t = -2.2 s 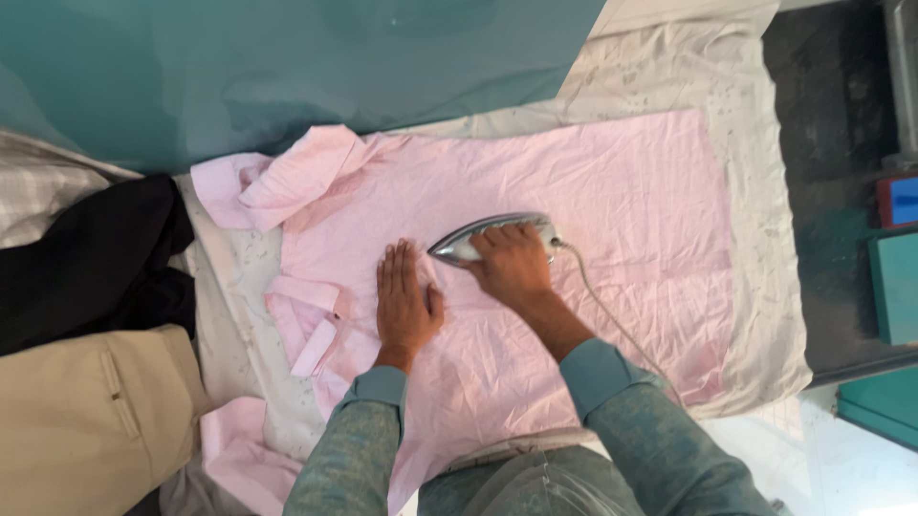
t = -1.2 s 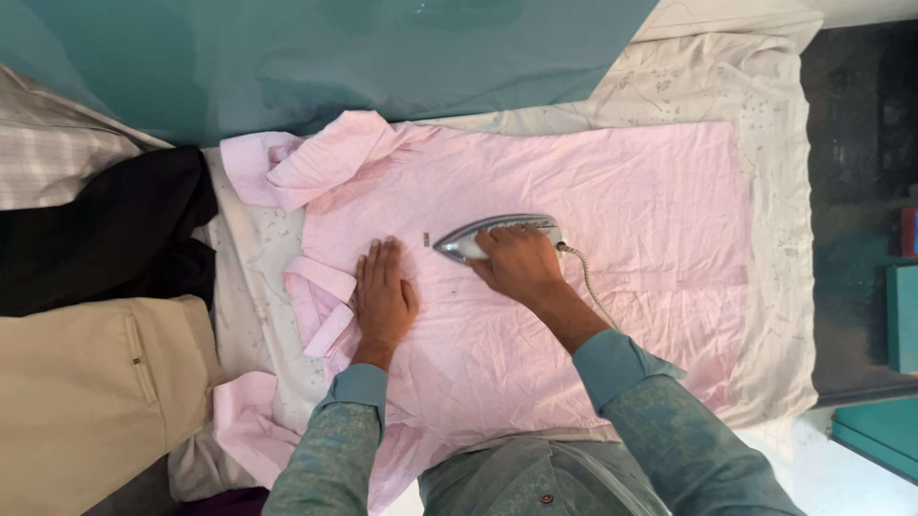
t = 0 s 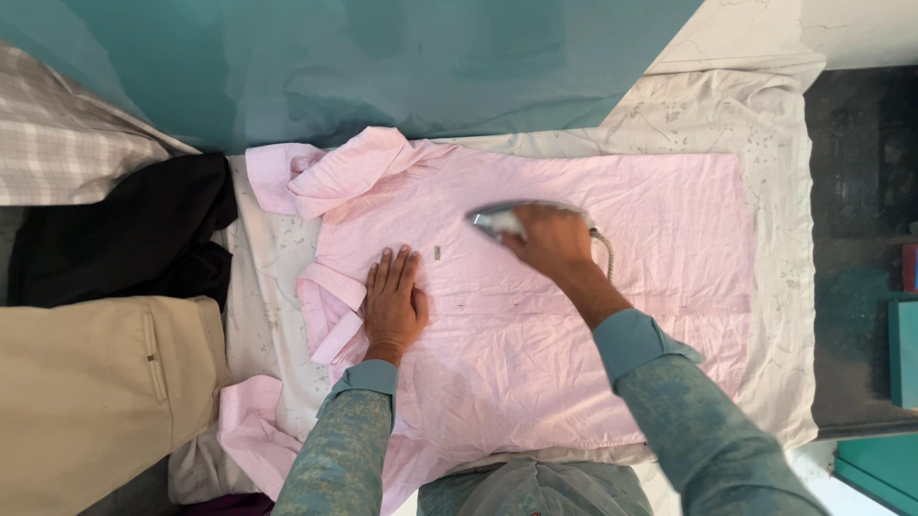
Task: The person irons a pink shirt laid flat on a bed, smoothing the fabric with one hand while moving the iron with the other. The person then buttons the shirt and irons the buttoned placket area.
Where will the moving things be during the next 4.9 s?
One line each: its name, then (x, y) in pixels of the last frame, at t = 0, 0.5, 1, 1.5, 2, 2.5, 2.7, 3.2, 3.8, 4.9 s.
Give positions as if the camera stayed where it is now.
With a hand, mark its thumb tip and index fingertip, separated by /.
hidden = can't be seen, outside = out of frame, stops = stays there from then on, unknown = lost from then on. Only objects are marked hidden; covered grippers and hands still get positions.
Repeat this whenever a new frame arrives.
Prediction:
silver and white clothes iron: (528, 222) (520, 208) (514, 191) (576, 176) (488, 214) (452, 222) (444, 203) (419, 195) (392, 191) (404, 194)
pink shirt: (534, 304) (534, 304) (534, 304) (534, 304) (534, 304) (534, 304) (534, 304) (534, 304) (534, 304) (516, 292)
left hand: (415, 290)/(416, 255) (414, 291)/(415, 255) (414, 291)/(416, 255) (414, 290)/(416, 254) (413, 288)/(413, 253) (415, 287)/(413, 256) (413, 288)/(413, 257) (413, 288)/(414, 255) (413, 287)/(412, 253) (331, 292)/(313, 282)
right hand: (503, 233)/(521, 219) (489, 216)/(507, 202) (488, 186)/(512, 172) (549, 162)/(576, 149) (458, 220)/(475, 203) (425, 234)/(439, 215) (413, 218)/(429, 201) (387, 213)/(404, 192) (353, 215)/(366, 195) (396, 216)/(385, 197)

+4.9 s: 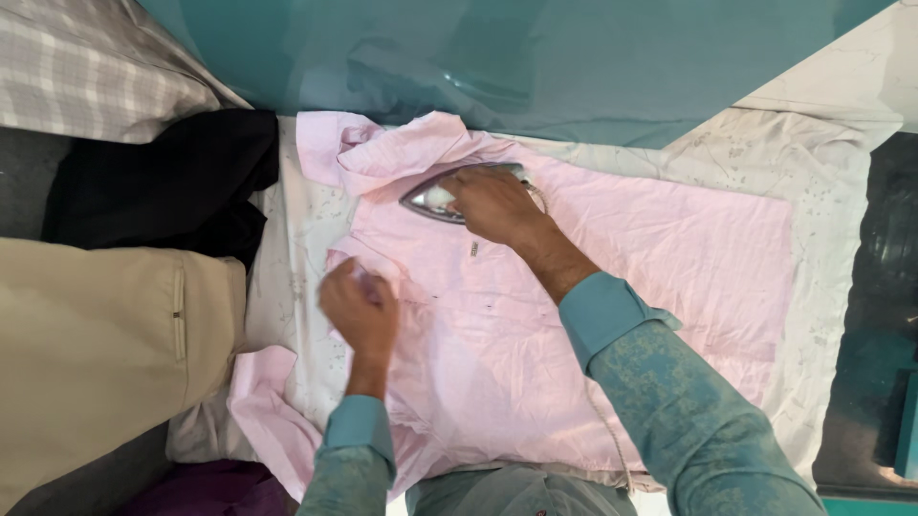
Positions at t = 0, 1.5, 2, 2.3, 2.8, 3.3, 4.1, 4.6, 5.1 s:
silver and white clothes iron: (463, 192) (415, 204) (441, 197) (527, 228) (557, 266) (541, 253) (484, 295) (450, 284) (640, 250)
left hand: (371, 277)/(356, 263) (328, 264)/(334, 248) (330, 260)/(331, 242) stops
right hand: (451, 213)/(443, 191) (395, 223)/(393, 197) (426, 206)/(421, 181) (530, 234)/(528, 203) (557, 277)/(548, 252) (540, 273)/(529, 249) (474, 306)/(469, 279) (435, 298)/(433, 272) (644, 244)/(657, 222)

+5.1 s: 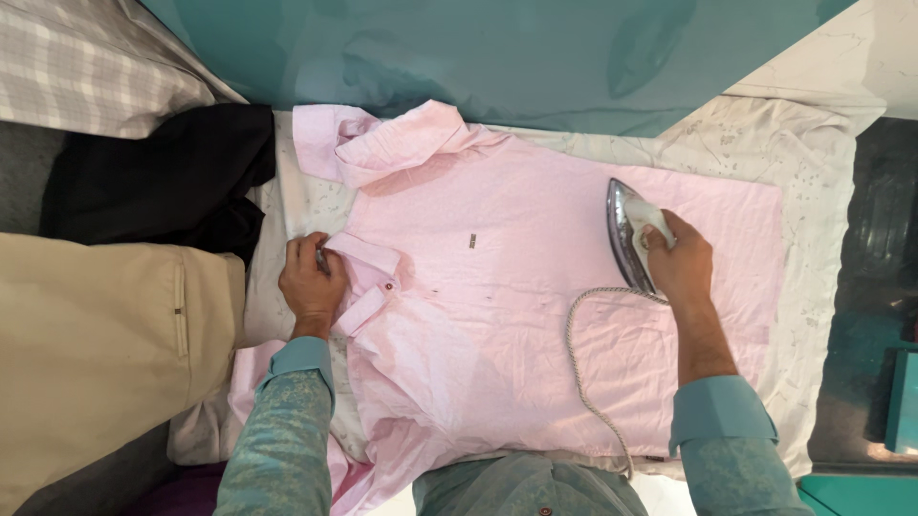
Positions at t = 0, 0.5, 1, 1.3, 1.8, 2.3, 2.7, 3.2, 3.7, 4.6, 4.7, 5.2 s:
silver and white clothes iron: (640, 236) (511, 220) (497, 199) (427, 214) (440, 206) (661, 213) (900, 424) (543, 275) (532, 235) (583, 247) (602, 246) (775, 279)
left hand: (326, 252)/(324, 239) (334, 250)/(322, 237) (335, 252)/(320, 239) (335, 253)/(322, 240) (336, 255)/(323, 240) (324, 274)/(324, 243) (414, 274)/(420, 247) (475, 252)/(474, 214) (475, 251)/(475, 213) (538, 208)/(545, 170) stops
right hand: (643, 231)/(656, 208) (501, 230)/(494, 200) (488, 213)/(481, 186) (410, 229)/(403, 203) (429, 220)/(420, 198) (676, 202)/(689, 180) (856, 377)/(881, 391) (547, 265)/(550, 261) (535, 225)/(543, 215) (603, 243)/(604, 232) (608, 241)/(617, 231) (811, 276)/(804, 274)

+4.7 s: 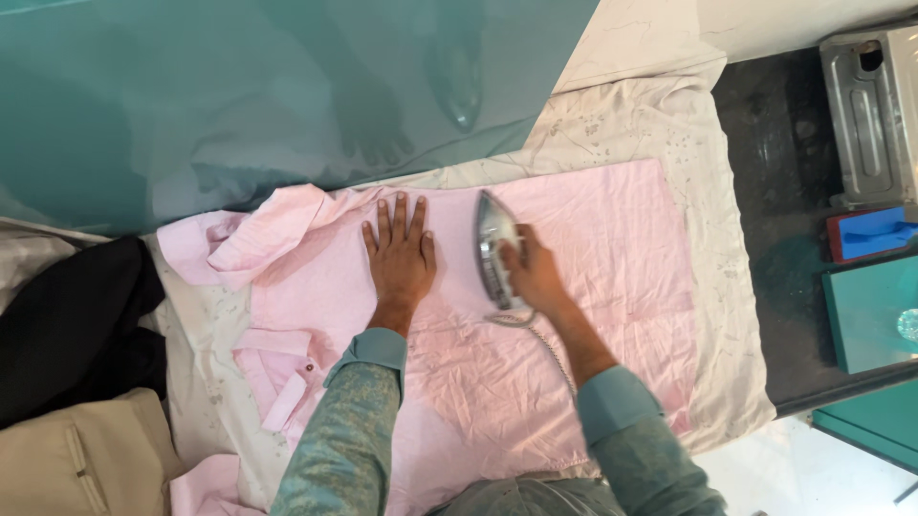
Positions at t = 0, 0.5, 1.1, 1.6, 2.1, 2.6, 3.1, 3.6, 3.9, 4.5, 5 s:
silver and white clothes iron: (501, 251) (671, 224) (841, 498) (468, 271) (461, 260) (482, 263) (511, 253) (529, 252) (543, 253) (590, 251) (626, 255)
left hand: (427, 235)/(420, 198) (429, 239)/(420, 203) (433, 247)/(421, 207) (424, 270)/(419, 231) (430, 271)/(422, 234) (433, 271)/(424, 233) (434, 272)/(425, 234) (435, 268)/(427, 230) (434, 268)/(426, 230) (439, 267)/(432, 229) (442, 266)/(435, 227)
right hand: (502, 246)/(511, 231) (699, 212)/(694, 211) (833, 489)/(854, 474) (469, 272)/(473, 265) (453, 250)/(454, 264) (478, 249)/(477, 258) (513, 240)/(509, 254) (530, 235)/(523, 246) (548, 231)/(540, 247) (597, 229)/(591, 249) (643, 233)/(633, 249)

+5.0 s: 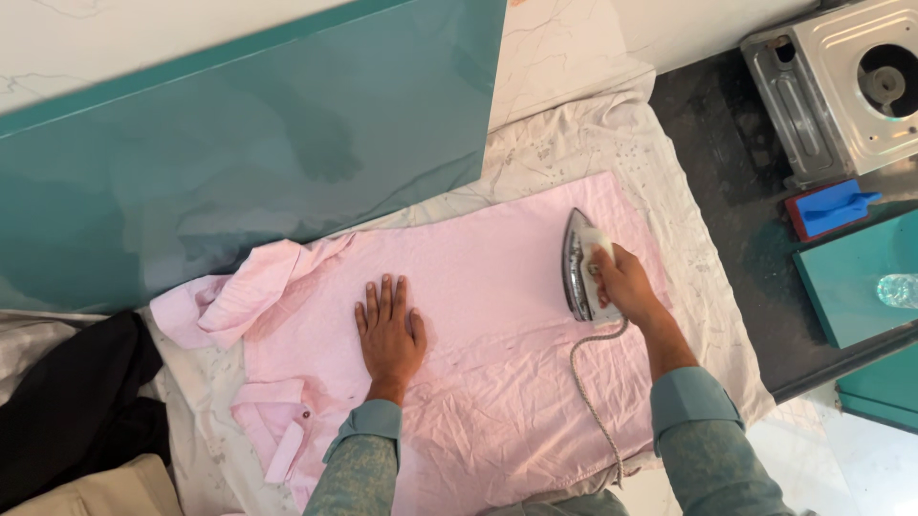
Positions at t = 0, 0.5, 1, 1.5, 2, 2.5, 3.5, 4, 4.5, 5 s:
silver and white clothes iron: (588, 267) (634, 241) (523, 292) (498, 268) (512, 259) (526, 268) (600, 228) (512, 279) (446, 283) (446, 283)
right hand: (598, 244)/(593, 260) (653, 219)/(644, 235) (526, 277)/(524, 290) (493, 246)/(494, 265) (512, 238)/(510, 259) (531, 244)/(527, 262) (613, 199)/(602, 216) (520, 261)/(509, 267) (502, 284)/(512, 253) (506, 293)/(519, 256)

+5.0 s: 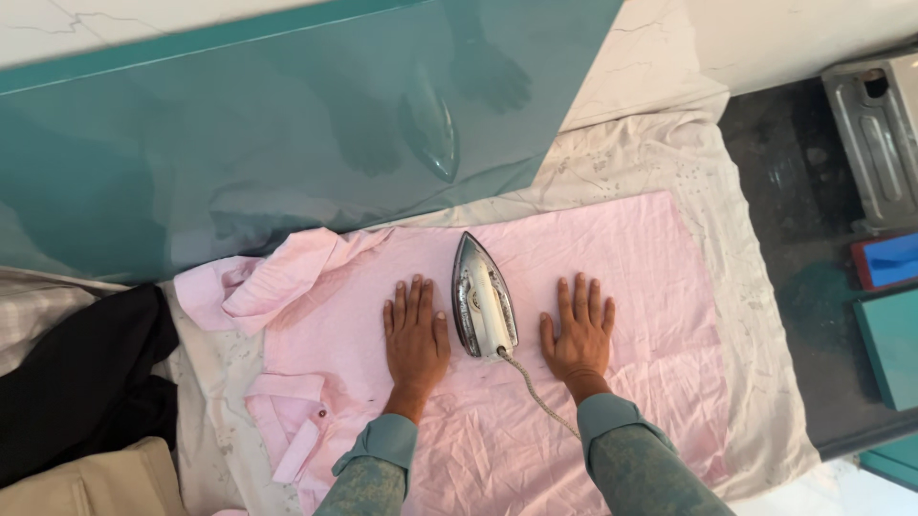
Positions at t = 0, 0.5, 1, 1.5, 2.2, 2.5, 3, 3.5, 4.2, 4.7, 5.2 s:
silver and white clothes iron: (482, 297) (488, 289) (491, 292) (446, 302) (424, 295) (421, 298) (424, 298) (420, 292) (432, 303) stops
left hand: (438, 313)/(427, 278) (503, 288)/(494, 287) (507, 282)/(504, 291) (448, 289)/(451, 292) (420, 287)/(430, 292) (416, 287)/(430, 295) (417, 280)/(430, 290) (413, 281)/(425, 288) (430, 289)/(444, 295) stops
right hand: (546, 315)/(564, 278) (547, 317)/(566, 279) (545, 318)/(564, 280) (545, 317)/(562, 279) (546, 321)/(562, 283) (547, 320)/(563, 282) (547, 320)/(563, 284) (532, 352)/(544, 310) stops

